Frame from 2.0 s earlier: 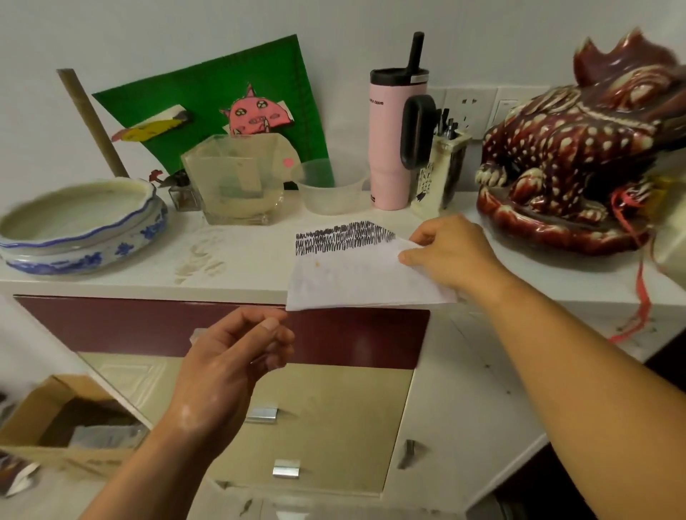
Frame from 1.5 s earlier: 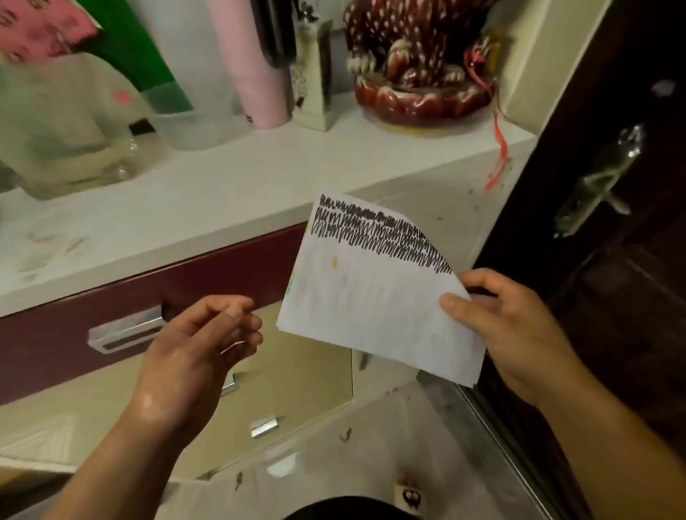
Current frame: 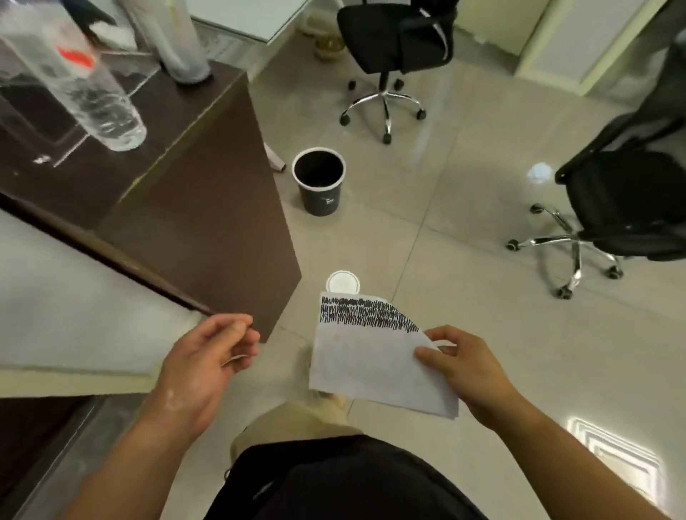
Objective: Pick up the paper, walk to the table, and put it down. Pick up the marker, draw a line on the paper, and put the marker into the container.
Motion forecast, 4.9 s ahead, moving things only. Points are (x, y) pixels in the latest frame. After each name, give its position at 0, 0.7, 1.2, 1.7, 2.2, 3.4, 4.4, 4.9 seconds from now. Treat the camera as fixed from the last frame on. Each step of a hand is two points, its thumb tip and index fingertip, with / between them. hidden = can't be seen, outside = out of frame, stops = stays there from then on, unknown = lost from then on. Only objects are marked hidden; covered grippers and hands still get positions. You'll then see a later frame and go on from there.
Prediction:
white paper with black scribbles: (377, 354) (418, 148) (439, 39) outside outside outside outside outside
left hand: (239, 325)/(254, 323) (360, 105)/(366, 101) (374, 15)/(381, 11) outside outside outside outside outside
right hand: (418, 349)/(419, 343) (448, 141)/(450, 138) (464, 30)/(465, 26) outside outside outside outside outside

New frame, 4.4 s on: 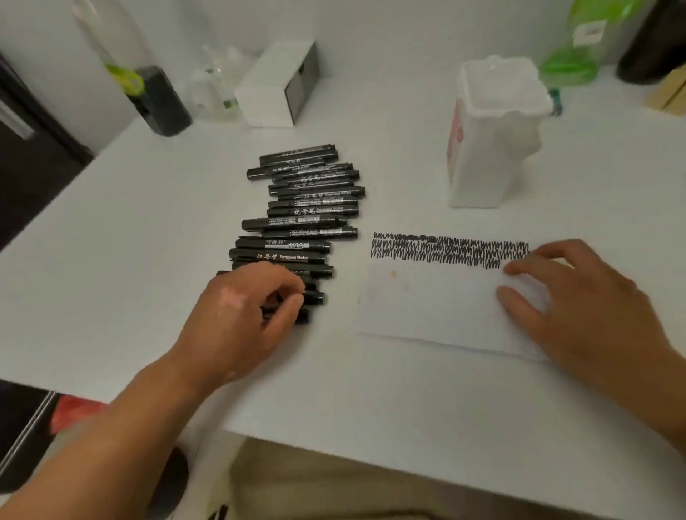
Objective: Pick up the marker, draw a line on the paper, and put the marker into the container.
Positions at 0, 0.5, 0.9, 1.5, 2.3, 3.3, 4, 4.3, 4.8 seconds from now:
white paper with black scribbles: (450, 295) (478, 298) stops
black permanent marker: (270, 315) (280, 321) (370, 297) (444, 208) (489, 232) outside (634, 249) (628, 247) (634, 251)
left hand: (297, 300)/(299, 293) (287, 334)/(295, 313) (364, 260)/(377, 268) (429, 200)/(432, 173) (484, 241)/(478, 254) (432, 301)/(437, 239) (526, 298)/(516, 259) (522, 298)/(509, 262) (521, 297)/(508, 263)
right hand: (501, 294)/(505, 273) (507, 316)/(520, 291) (529, 302)/(539, 277) (474, 246)/(477, 235) (513, 224)/(514, 211) (682, 173)/(637, 170) (577, 257)/(574, 255) (569, 253)/(570, 248) (569, 259)/(574, 257)

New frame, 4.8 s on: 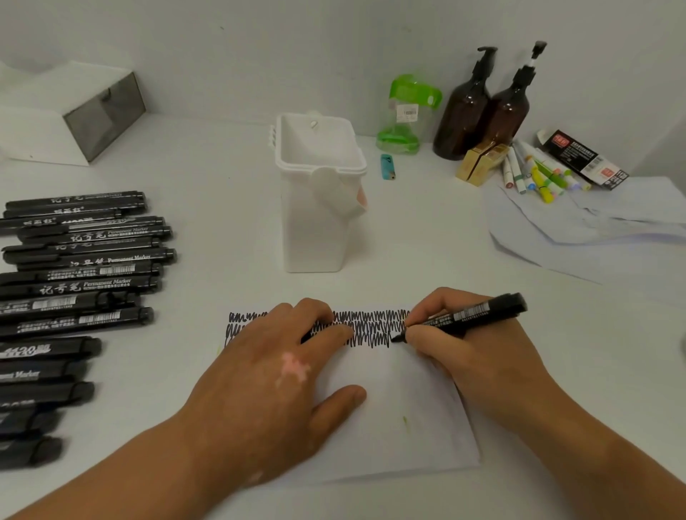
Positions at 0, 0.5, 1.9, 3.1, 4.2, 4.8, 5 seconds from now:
black permanent marker: (461, 318) (466, 313) (408, 285) (326, 322) (252, 321) (296, 123) (291, 125)
left hand: (360, 388)/(349, 340) (361, 387)/(350, 338) (274, 314)/(272, 275) (256, 300)/(255, 323) (264, 301)/(286, 295) (231, 283)/(253, 286) (226, 280)/(251, 283)
right hand: (406, 331)/(410, 329) (415, 323)/(417, 326) (381, 278)/(395, 297) (317, 348)/(324, 318) (239, 254)/(230, 210) (296, 71)/(291, 49) (280, 130)/(275, 118)

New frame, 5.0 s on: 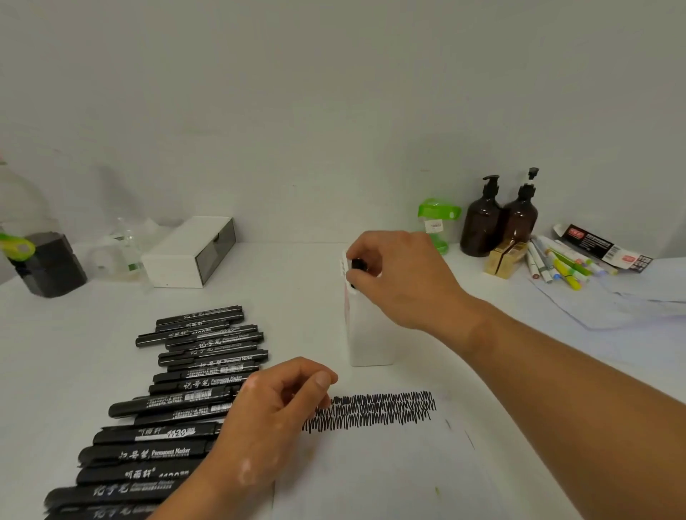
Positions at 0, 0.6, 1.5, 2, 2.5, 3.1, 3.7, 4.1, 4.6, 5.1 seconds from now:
black permanent marker: (358, 266) (359, 286) stops
black permanent marker: (107, 514) (107, 514) (107, 514) (184, 518) (389, 407) (418, 400) (438, 416) (445, 419) (506, 369) (484, 394)
left hand: (323, 376)/(335, 377) (324, 379)/(335, 381) outside/(156, 507) outside/(222, 499) (387, 370)/(391, 363) (410, 420)/(415, 402) (440, 431)/(426, 439) (443, 433)/(435, 444) (438, 441)/(419, 393) (436, 448)/(417, 397)
right hand: (351, 269)/(346, 261) (375, 266)/(374, 272) (404, 461)/(409, 470) (413, 448)/(415, 461) (435, 416)/(423, 415) (451, 383)/(445, 379) (425, 422)/(422, 416) (432, 424)/(430, 419) (484, 371)/(462, 374) (448, 404)/(451, 406)

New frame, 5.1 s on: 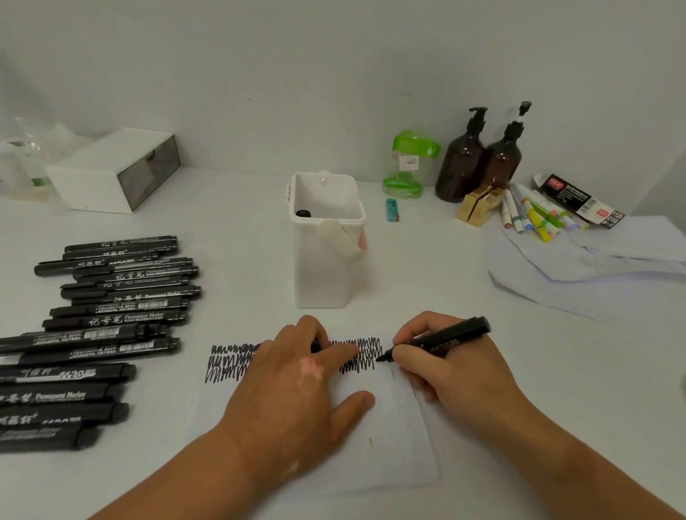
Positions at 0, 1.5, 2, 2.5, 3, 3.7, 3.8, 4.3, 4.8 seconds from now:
black permanent marker: (434, 340) (458, 323) (415, 299) (381, 321) (366, 329) (351, 334) (348, 323) (309, 323) (358, 136)
left hand: (375, 394)/(364, 341) (329, 350)/(343, 304) (320, 347)/(320, 309) (329, 347)/(329, 313) (316, 325)/(330, 317) (300, 313)/(311, 318) (313, 312)/(316, 304) (304, 312)/(320, 300) (270, 296)/(293, 291)
right hand: (396, 350)/(398, 352) (421, 330)/(429, 338) (398, 292)/(407, 306) (390, 328)/(377, 317) (370, 347)/(363, 317) (351, 350)/(349, 330) (349, 341)/(351, 320) (367, 318)/(354, 284) (382, 72)/(402, 42)

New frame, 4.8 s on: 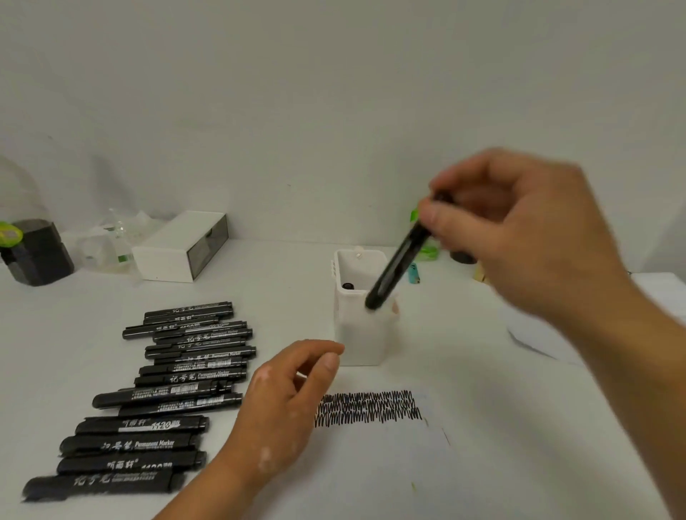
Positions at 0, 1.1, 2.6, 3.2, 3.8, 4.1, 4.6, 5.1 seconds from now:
black permanent marker: (407, 252) (349, 285) (361, 288) stops
black permanent marker: (103, 485) (103, 485) (122, 483) (231, 466) (336, 408) (347, 431) (360, 434) (433, 388)
left hand: (332, 357)/(346, 352) (337, 373)/(344, 377) (127, 504)/(139, 479) (249, 473)/(262, 453) (315, 434)/(321, 398) (337, 443)/(333, 440) (348, 451)/(342, 446) (307, 484)/(307, 409)
right hand: (419, 210)/(431, 192) (356, 273)/(345, 285) (395, 446)/(388, 447) (377, 440)/(371, 438) (369, 410)/(367, 394) (352, 445)/(352, 418) (343, 451)/(344, 433) (420, 386)/(410, 392)

